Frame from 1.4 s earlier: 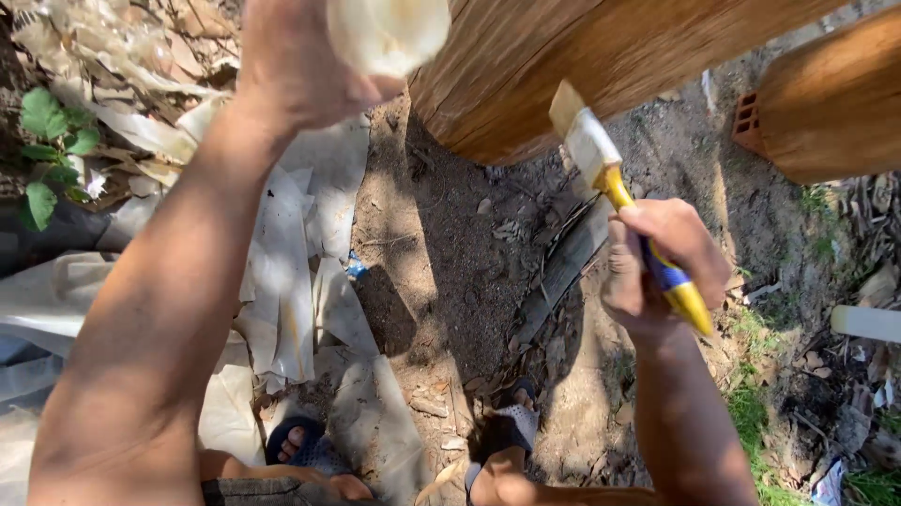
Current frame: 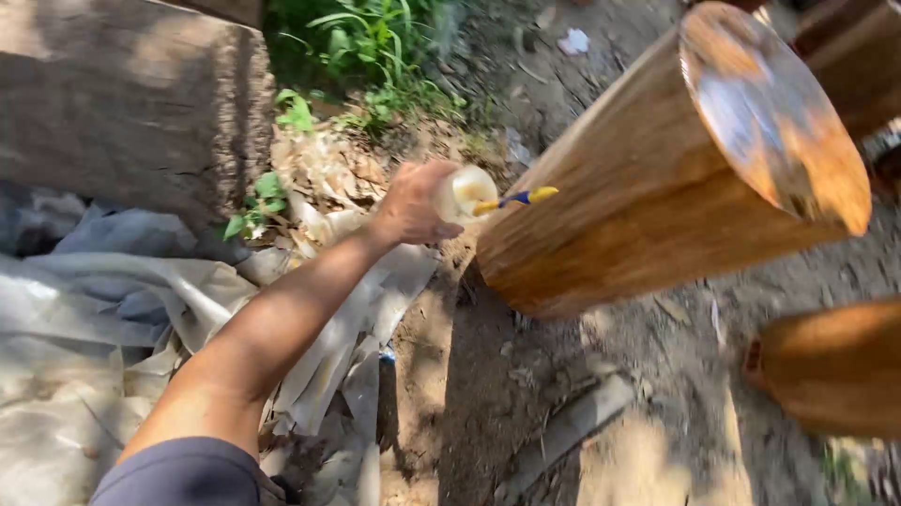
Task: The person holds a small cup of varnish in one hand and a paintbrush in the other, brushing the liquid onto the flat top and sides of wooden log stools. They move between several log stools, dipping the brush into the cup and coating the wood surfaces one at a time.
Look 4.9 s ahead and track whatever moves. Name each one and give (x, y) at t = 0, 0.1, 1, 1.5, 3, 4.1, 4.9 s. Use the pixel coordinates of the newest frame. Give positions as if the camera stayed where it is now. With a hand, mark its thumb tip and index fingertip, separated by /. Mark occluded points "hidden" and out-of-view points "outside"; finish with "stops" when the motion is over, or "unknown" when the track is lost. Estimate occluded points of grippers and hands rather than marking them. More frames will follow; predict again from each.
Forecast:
small white plastic cup: (466, 195) (476, 199) (561, 367) (592, 338) (456, 360) (432, 347) (435, 358)
yellow and blue paintbrush: (504, 201) (511, 207) (617, 399) (668, 387) (677, 353) (606, 334) (738, 355)
left hand: (457, 231)/(454, 167) (466, 231)/(466, 169) (543, 388)/(559, 338) (578, 362)/(589, 316) (467, 389)/(450, 346) (437, 382)/(424, 339) (447, 391)/(428, 344)

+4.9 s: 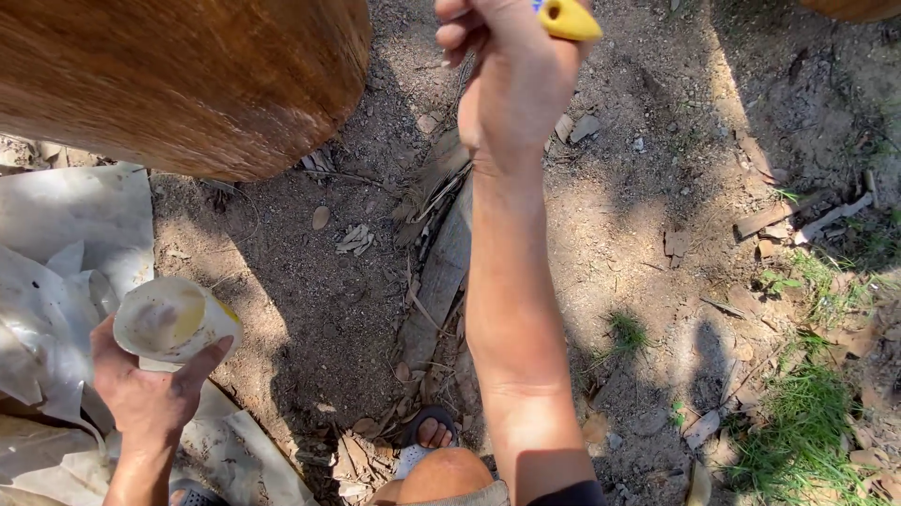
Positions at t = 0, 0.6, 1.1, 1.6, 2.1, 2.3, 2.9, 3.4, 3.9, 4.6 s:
small white plastic cup: (173, 322) (169, 330) (172, 330) (165, 337) (172, 334) (185, 322) (212, 313) (231, 314) (222, 328) (149, 335)
yellow and blue paintbrush: (552, 14) (414, 107) (425, 155) (384, 167) (466, 64) (437, 52) (436, 8) outside outside (348, 105)
left hand: (226, 342)/(150, 314) (220, 343)/(138, 321) (223, 346)/(157, 317) (220, 352)/(140, 327) (228, 351)/(143, 319) (238, 345)/(171, 303) (261, 340)/(181, 291) (278, 340)/(201, 287) (269, 353)/(192, 302) (210, 354)/(102, 319)
right hand: outside (438, 104)/(439, 103) (438, 163)/(440, 160) (411, 181)/(412, 176) (498, 85)/(492, 82) (479, 49)/(478, 48) (495, 26)/(490, 7) (454, 19)/(453, 0) outside (416, 177)/(425, 143)

